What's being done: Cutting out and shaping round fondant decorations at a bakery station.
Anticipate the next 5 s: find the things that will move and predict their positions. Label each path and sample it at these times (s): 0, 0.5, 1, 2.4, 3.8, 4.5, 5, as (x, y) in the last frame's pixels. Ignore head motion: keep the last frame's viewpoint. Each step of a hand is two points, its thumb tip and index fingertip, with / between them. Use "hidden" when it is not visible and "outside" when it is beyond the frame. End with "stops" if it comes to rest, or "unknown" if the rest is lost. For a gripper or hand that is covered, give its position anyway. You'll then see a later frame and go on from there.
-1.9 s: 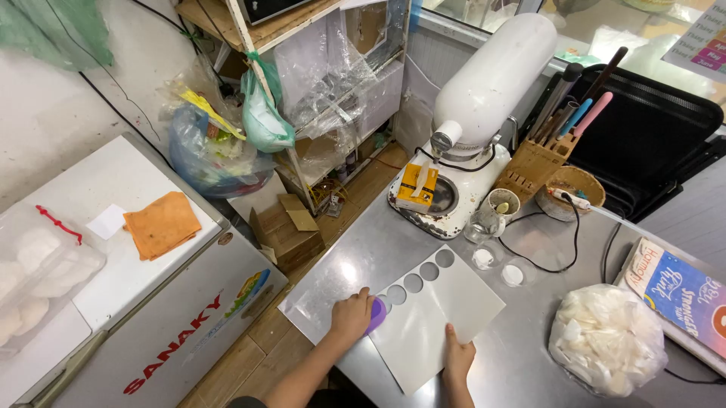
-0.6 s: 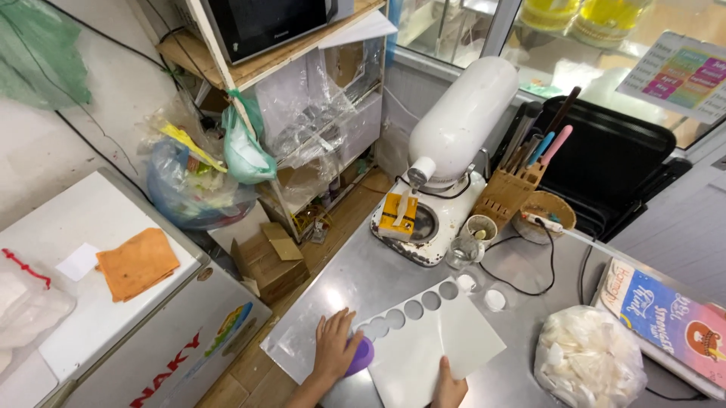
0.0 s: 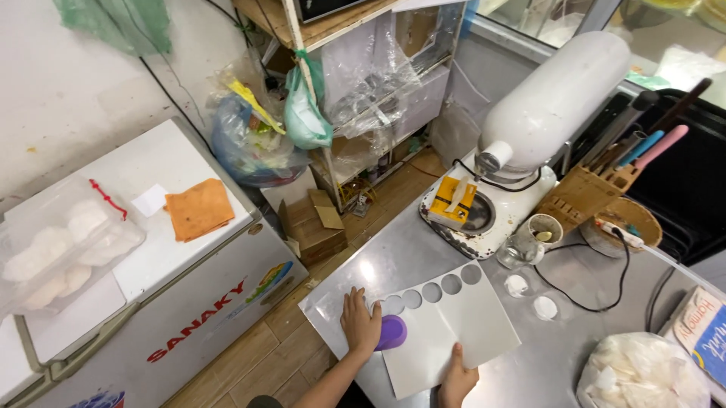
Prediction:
white sheet with punched holes: (445, 329) (446, 328) (452, 331) (442, 314) (446, 313) (445, 313) (452, 314)
left hand: (378, 304)/(360, 288) (370, 307)/(362, 291) (372, 309)/(367, 291) (381, 302)/(370, 285) (380, 302)/(370, 287) (375, 304)/(375, 288) (385, 303)/(378, 282)

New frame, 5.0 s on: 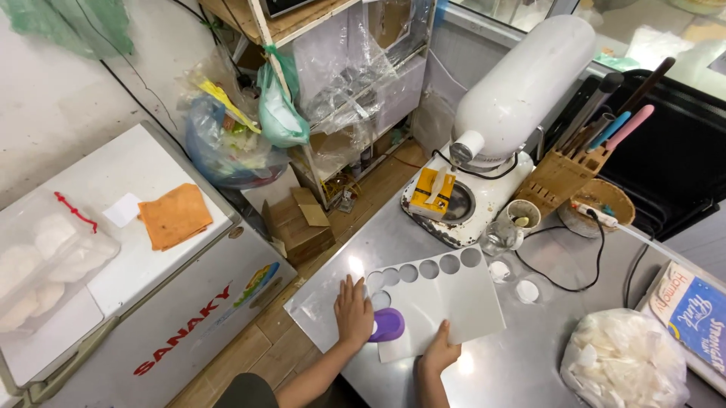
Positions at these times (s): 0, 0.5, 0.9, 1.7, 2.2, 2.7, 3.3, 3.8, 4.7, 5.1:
purple circle punch: (386, 325) (382, 331) (384, 330) (385, 328) (377, 337) (364, 319) (373, 319) (363, 303) (347, 289) (347, 289)
white sheet with punched holes: (436, 304) (433, 293) (430, 290) (429, 287) (457, 295) (461, 354) (467, 367) (479, 362) stops
left hand: (367, 299)/(360, 278) (374, 301)/(359, 282) (380, 297)/(364, 279) (365, 301)/(367, 280) (373, 306)/(359, 283) (359, 290)/(343, 273) (377, 317)/(368, 301) (365, 288)/(351, 279) (367, 303)/(381, 287) (374, 304)/(387, 296)
right hand: (447, 321)/(446, 321) (441, 311)/(441, 312) (439, 307)/(439, 306) (440, 304)/(440, 305) (469, 316)/(470, 316) (488, 363)/(493, 369) (492, 371)/(522, 354) (506, 377)/(522, 364) (499, 372)/(505, 359) (490, 369)/(493, 355)

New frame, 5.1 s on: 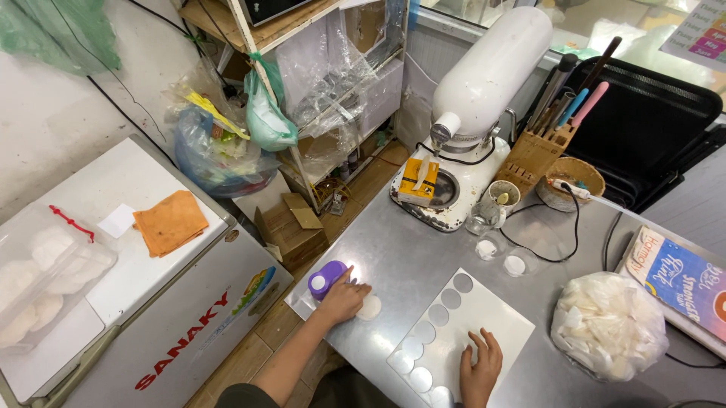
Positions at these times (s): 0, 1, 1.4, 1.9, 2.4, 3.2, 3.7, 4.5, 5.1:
small clear plastic cup: (485, 249) (485, 249) (485, 249) (485, 249) (485, 249) (477, 260) (468, 295) (465, 308) (463, 312)
thin white disc: hidden (446, 306) (453, 314) (456, 305) (404, 283) (412, 277) stops
thin white disc: hidden (430, 303) (439, 327) (452, 337) (399, 296) (412, 282) (457, 292) hidden hidden
left hand: (356, 297)/(368, 288) (428, 313)/(418, 276) (436, 321)/(440, 313) (435, 340)/(439, 340) (395, 300)/(387, 284) (409, 282)/(409, 274) (456, 291)/(457, 282) (459, 303)/(469, 293) (447, 306)/(457, 305)
right hand: (468, 347)/(470, 334) (438, 315)/(435, 309) (446, 326)/(444, 319) (458, 317)/(456, 312) (406, 292)/(410, 275) (479, 276)/(483, 269) (490, 308)/(494, 294) (475, 312)/(483, 296) (474, 315)/(482, 298)

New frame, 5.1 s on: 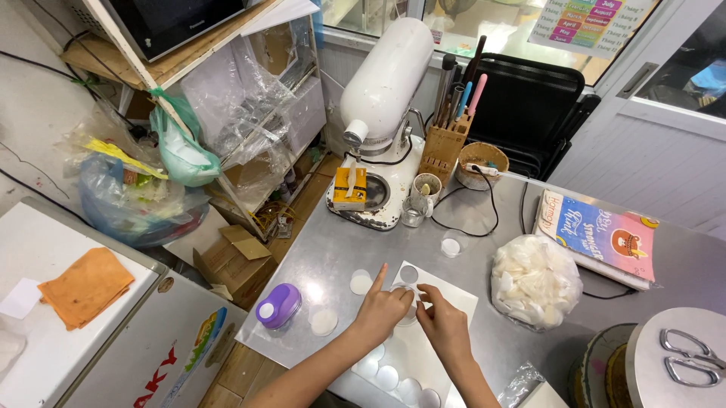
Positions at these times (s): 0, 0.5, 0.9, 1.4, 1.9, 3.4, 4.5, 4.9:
small clear plastic cup: (407, 305) (407, 301) (410, 301) (375, 255) (368, 250) stops
small clear plastic cup: (451, 246) (451, 246) (451, 246) (451, 246) (448, 246) (403, 272) stops
thin white disc: hidden hidden (408, 307) (360, 259) (334, 278) hidden hidden hidden
left hand: (394, 303)/(403, 300) (395, 308)/(396, 307) (402, 302)/(412, 298) (350, 261)/(350, 256) (325, 281)/(325, 276) (413, 254)/(414, 254) (403, 253)/(405, 256) (400, 272)/(404, 265)
right hand: (418, 305)/(422, 287) (414, 309)/(417, 291) (420, 302)/(424, 285) (386, 256)/(389, 246) (452, 262)/(454, 252) (423, 352)/(427, 334) (430, 339)/(432, 325) (426, 333)/(428, 323)

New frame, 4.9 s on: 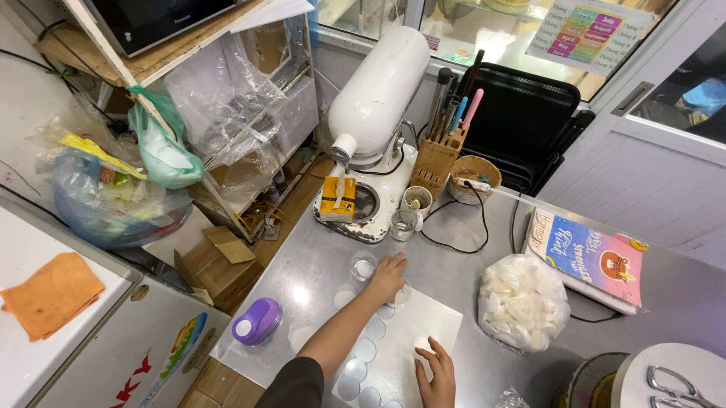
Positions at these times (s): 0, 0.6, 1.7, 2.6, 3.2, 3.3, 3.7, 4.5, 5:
thin white disc: hidden hidden hidden (385, 342) (387, 341) (388, 341) (379, 362) (389, 378) (395, 390)
left hand: (392, 291)/(397, 284) (381, 273)/(378, 270) (309, 346)/(308, 316) (330, 318)/(328, 299) (374, 353)/(378, 332) (374, 350)/(378, 331) (368, 356)/(375, 339) (393, 404)/(385, 378) outside/(387, 396)
right hand: (417, 360)/(419, 349) (433, 367)/(434, 357) (408, 359)/(408, 350) (392, 346)/(387, 342) (396, 347)/(397, 329) (391, 350)/(398, 328) (392, 358)/(390, 347) (405, 376)/(381, 356) (412, 389)/(387, 365)

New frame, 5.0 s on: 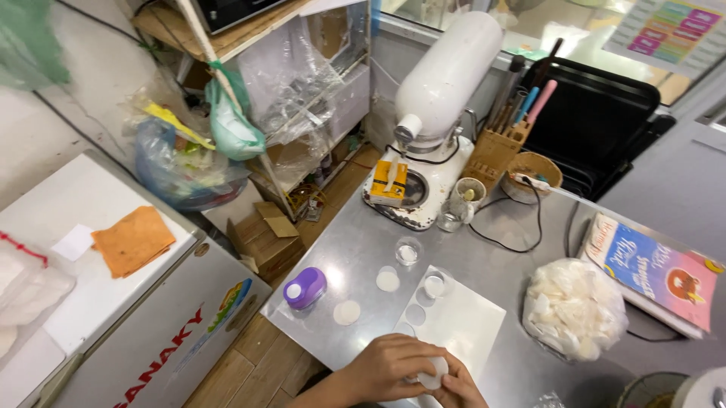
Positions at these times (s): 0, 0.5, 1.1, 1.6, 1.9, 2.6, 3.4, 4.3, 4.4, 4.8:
thin white disc: (346, 312) (346, 312) (346, 312) (346, 312) (346, 312) (346, 312) (346, 312) (373, 315) (377, 315) (390, 317)
thin white disc: (432, 372) (445, 364) (436, 368) (456, 335) (454, 331) (447, 365) (443, 361) (392, 358) (390, 355) (411, 332)
left hand: (430, 389)/(427, 374) (403, 362)/(397, 340) (430, 361)/(430, 351) (448, 326)/(454, 318) (453, 317)/(452, 315) (431, 282)/(429, 282) (381, 260)/(377, 251) (323, 374)/(337, 367) (331, 353)/(342, 341) (397, 323)/(397, 299)
right hand: (448, 375)/(422, 350) (454, 359)/(438, 352) (439, 356)/(437, 364) (455, 341)/(453, 342) (453, 334)/(454, 336) (460, 362)/(457, 360) (455, 359)/(452, 357) (408, 360)/(405, 358) (403, 358)/(400, 356) (407, 340)/(412, 338)

